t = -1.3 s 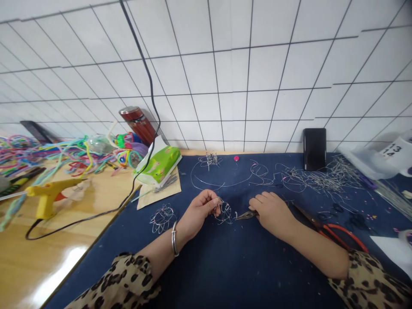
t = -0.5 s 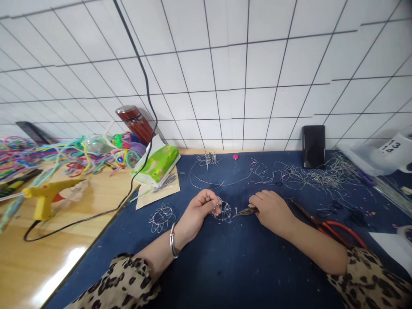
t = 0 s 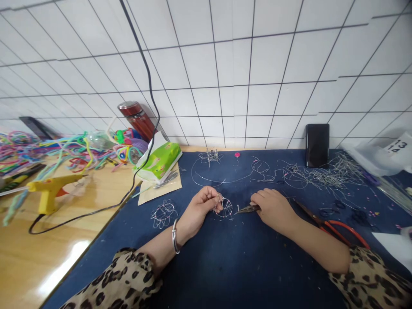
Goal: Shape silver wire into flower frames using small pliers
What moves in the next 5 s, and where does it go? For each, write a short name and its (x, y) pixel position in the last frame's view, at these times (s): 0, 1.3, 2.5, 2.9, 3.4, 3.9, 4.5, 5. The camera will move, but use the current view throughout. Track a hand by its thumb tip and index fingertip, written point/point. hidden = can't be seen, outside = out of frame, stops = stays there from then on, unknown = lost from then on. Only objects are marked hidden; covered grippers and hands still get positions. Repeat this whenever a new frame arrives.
silver wire flower frame: (224, 209) (223, 207) (225, 214) (225, 213) (223, 216) stops
left hand: (220, 197)/(220, 198) (216, 208)/(224, 196) (221, 207)/(227, 202) (219, 206)/(225, 203) (215, 211)/(228, 205) (221, 209)/(227, 207) (217, 208)/(225, 208) (218, 208)/(224, 209)
right hand: (258, 203)/(256, 206) (258, 204)/(256, 205) (259, 204)/(256, 205) (259, 204)/(256, 205) (259, 204)/(256, 205) (258, 204)/(256, 205) (258, 204)/(255, 206) (255, 213)/(251, 213)

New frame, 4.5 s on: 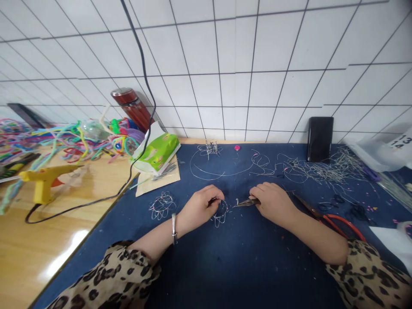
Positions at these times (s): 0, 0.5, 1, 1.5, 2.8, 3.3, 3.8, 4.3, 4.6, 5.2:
silver wire flower frame: (220, 213) (222, 212) (226, 215) (225, 220) (225, 220) (226, 218) (230, 219) (227, 220) (225, 219) (226, 211)
small needle-nose pliers: (248, 203) (249, 205) (249, 211) (249, 211) (250, 206) stops
left hand: (216, 201)/(224, 201) (217, 201)/(223, 202) (218, 206)/(224, 209) (221, 207)/(223, 211) (226, 207)/(230, 204) (227, 207)/(230, 204) (230, 211)/(229, 206) (229, 209)/(232, 204) (227, 208)/(231, 202) (223, 209)/(232, 199)
right hand: (257, 198)/(255, 199) (255, 207)/(251, 207) (254, 212)/(252, 212) (251, 212)/(254, 213) (249, 209)/(254, 212) stops

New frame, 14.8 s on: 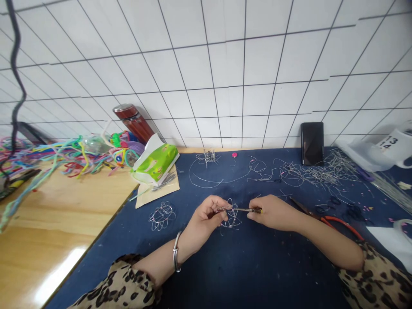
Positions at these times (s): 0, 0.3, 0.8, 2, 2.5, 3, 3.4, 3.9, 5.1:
silver wire flower frame: (230, 215) (231, 215) (230, 216) (232, 217) (233, 220) (233, 220) (233, 220) (233, 222) (230, 226)
small needle-nose pliers: (250, 210) (250, 210) (249, 211) (246, 217) (246, 218) (246, 218) (244, 219) (244, 215) (245, 216)
left hand: (227, 212)/(228, 207) (227, 213)/(229, 207) (228, 214)/(230, 208) (230, 217)/(230, 211) (228, 221)/(229, 219) (228, 221)/(229, 219) (228, 220)/(228, 220) (227, 222)/(231, 222) (231, 223)/(229, 221)
right hand: (250, 214)/(255, 217) (250, 215)/(255, 217) (249, 215)/(254, 217) (252, 219)/(253, 220) (253, 219)/(252, 219) (255, 216)/(254, 217) (254, 215)/(254, 216) (253, 211)/(253, 213) (249, 216)/(246, 216)

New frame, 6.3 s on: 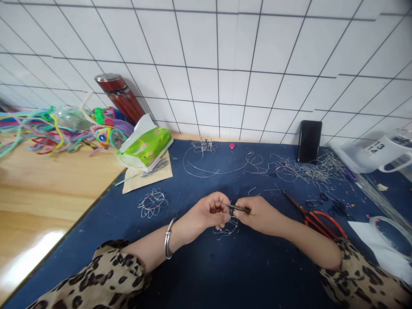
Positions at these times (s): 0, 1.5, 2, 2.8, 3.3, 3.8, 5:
silver wire flower frame: (227, 223) (227, 218) (225, 222) (222, 226) (220, 225) (221, 226) (216, 233)
small needle-nose pliers: (241, 209) (243, 209) (246, 204) (234, 209) (225, 213) (225, 213) (220, 222)
left hand: (230, 218)/(229, 210) (224, 213)/(225, 212) (222, 218)/(224, 216) (218, 221)/(222, 218) (215, 220)/(223, 217) (216, 220)/(227, 215) (214, 222)/(220, 227)
right hand: (237, 213)/(243, 219) (255, 197)/(252, 198) (255, 183)/(253, 186) (233, 187)/(242, 192) (225, 190)/(234, 193) (225, 190)/(235, 193) (215, 201)/(224, 198)

